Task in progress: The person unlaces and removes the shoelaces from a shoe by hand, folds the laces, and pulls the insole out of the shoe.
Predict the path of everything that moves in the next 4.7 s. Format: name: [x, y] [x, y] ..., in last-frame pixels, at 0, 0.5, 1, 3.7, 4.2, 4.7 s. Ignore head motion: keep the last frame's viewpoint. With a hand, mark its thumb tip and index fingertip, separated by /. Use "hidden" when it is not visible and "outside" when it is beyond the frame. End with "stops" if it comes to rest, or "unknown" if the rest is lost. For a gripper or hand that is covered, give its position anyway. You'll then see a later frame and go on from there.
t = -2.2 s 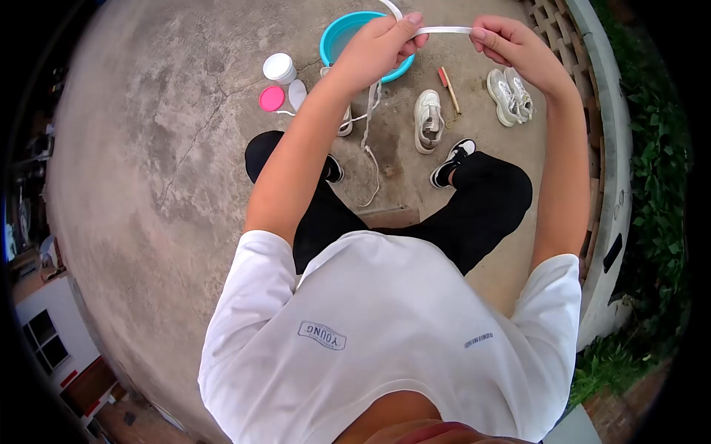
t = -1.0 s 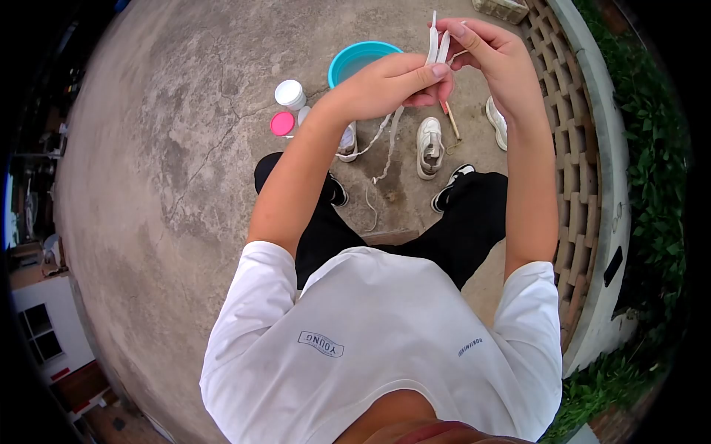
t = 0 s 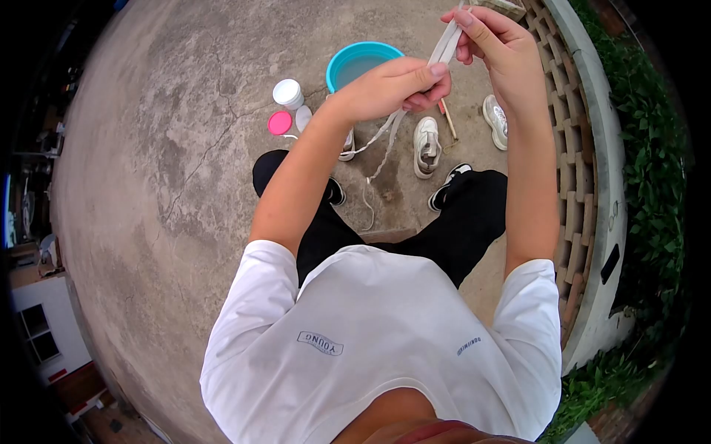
white shoelaces: [396, 120] [484, 88] [529, 117] hidden hidden [359, 108]
left hand: [447, 66]/[427, 100] [414, 140]/[405, 156] [420, 168]/[405, 180] unknown

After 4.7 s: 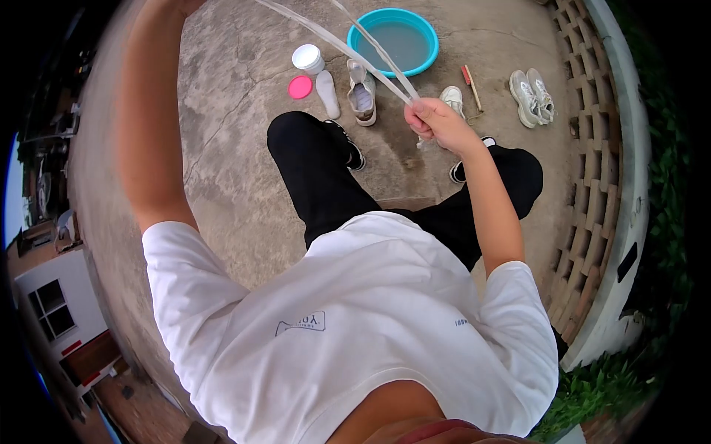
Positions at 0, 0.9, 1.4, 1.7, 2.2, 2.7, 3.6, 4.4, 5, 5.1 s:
white shoelaces: [372, 61] [343, 72] [435, 70] [435, 68] [409, 76] [410, 84] [422, 105] [293, 96] [286, 124] [286, 124]
left hand: outside [237, 76]/[227, 85] [449, 75]/[452, 89] [458, 59]/[448, 72] outside/[425, 14] [441, 12]/[422, 33] [428, 134]/[444, 100] [284, 107]/[279, 112] [317, 176]/[311, 181] [314, 150]/[317, 158]
right hand: [413, 101]/[418, 127] [455, 80]/[477, 100] [463, 34]/[494, 56] [479, 49]/[490, 70] [393, 108]/[398, 80] [392, 123]/[387, 111] [416, 120]/[424, 127] [301, 79]/[306, 84] [431, 125]/[429, 130] [452, 133]/[456, 137]

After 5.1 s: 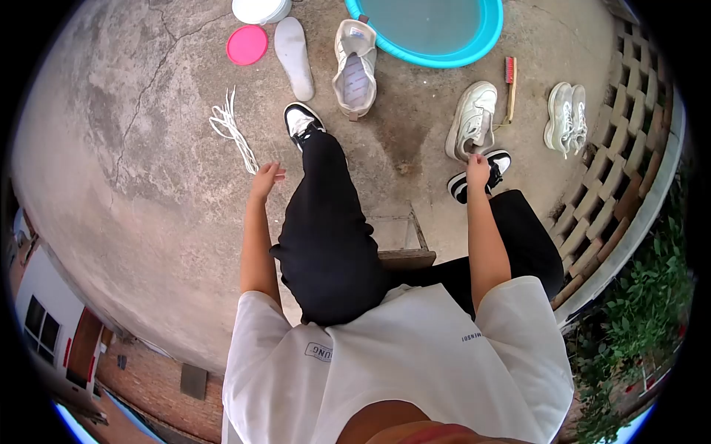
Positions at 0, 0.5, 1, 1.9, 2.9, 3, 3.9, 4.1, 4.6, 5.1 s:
white sneaker: [472, 121] [479, 119] [532, 176] [513, 245] [501, 229] [500, 228] [492, 226] [492, 221] [489, 227] [484, 225]
white insole with dark top: hidden hidden hidden [497, 230] [479, 210] [477, 210] [474, 210] stops
left hand: [277, 161]/[281, 163] [452, 217]/[445, 191] [493, 173]/[508, 165] [497, 241]/[517, 217] [483, 201]/[451, 198] [482, 198]/[451, 193] [477, 198]/[443, 196] [476, 199]/[444, 195] [472, 200]/[438, 199] [472, 200]/[440, 200]
right hand: [471, 154]/[473, 156] [476, 131]/[468, 132] [521, 188]/[508, 178] [513, 213]/[518, 198] [450, 241]/[448, 225] [448, 240]/[445, 223] [450, 236]/[446, 225] [449, 229]/[443, 218] [452, 238]/[446, 230] [452, 231]/[445, 224]

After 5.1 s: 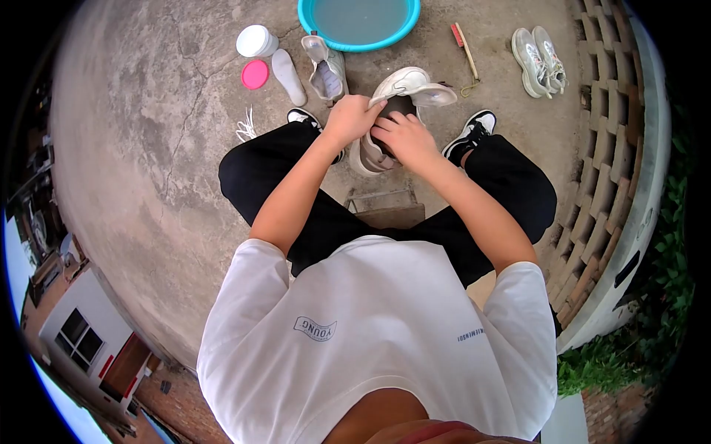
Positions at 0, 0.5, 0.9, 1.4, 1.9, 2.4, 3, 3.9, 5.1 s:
white sneaker: [393, 111] [394, 111] [393, 109] [402, 105] [399, 109] [433, 111] [457, 117] [381, 60] [405, 56]
white insole with dark top: [394, 112] [395, 113] [391, 112] [396, 115] [390, 124] [438, 143] [481, 143] [495, 136] [265, 76]
left hand: [385, 103]/[366, 115] [388, 103]/[368, 113] [382, 98]/[364, 109] [389, 98]/[373, 106] [381, 104]/[381, 96] [391, 109]/[390, 99] [429, 118]/[425, 118] [383, 87]/[375, 100] [269, 82]/[266, 76]
right hand: [387, 140]/[378, 135] [387, 140]/[376, 132] [388, 141]/[373, 128] [385, 128]/[378, 119] [394, 132]/[380, 121] [432, 127]/[434, 127] [477, 126]/[477, 130] [540, 147]/[534, 150] [382, 121]/[377, 120]

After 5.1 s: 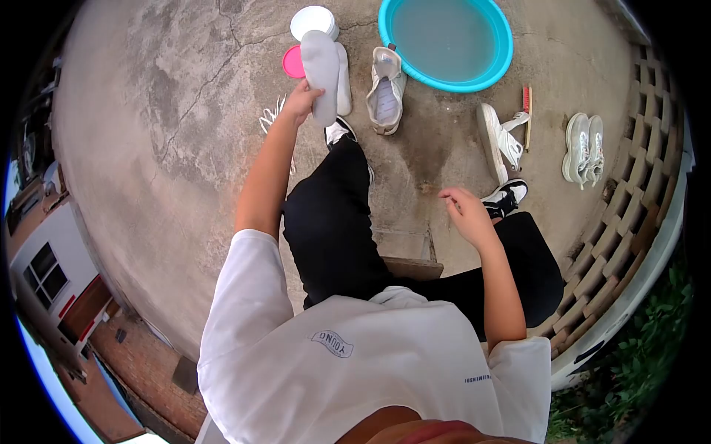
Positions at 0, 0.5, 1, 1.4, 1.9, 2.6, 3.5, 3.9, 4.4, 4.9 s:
white sneaker: [499, 141] [503, 143] [475, 144] [474, 148] [481, 163] [468, 178] [460, 185] [452, 188] [450, 188] [456, 186]
white sneaker: [386, 91] [386, 91] [386, 91] [385, 95] [404, 114] [404, 114] [404, 114] [404, 114] [404, 114] [403, 127]
white insole with dark top: [320, 75] [342, 76] stops
turquoise plastic basin: [446, 38] [446, 38] [446, 38] [446, 38] [446, 38] [447, 40] [457, 62] [461, 73] [457, 77] [458, 78]
left hand: [326, 89]/[321, 78] [323, 111]/[321, 110] [391, 88]/[382, 88] [399, 105]/[386, 116] [438, 93]/[434, 108] [443, 81]/[446, 85] [455, 112]/[457, 116] [459, 125]/[460, 128] [454, 130]/[452, 136] [420, 154]/[398, 162]
right hand: [450, 200]/[445, 196] [515, 150]/[519, 157] [476, 157]/[478, 164] [469, 151]/[469, 157] [482, 164]/[482, 171] [461, 181]/[463, 185] [453, 190]/[454, 192] [446, 194]/[448, 199] [442, 194]/[445, 195] [457, 192]/[458, 192]

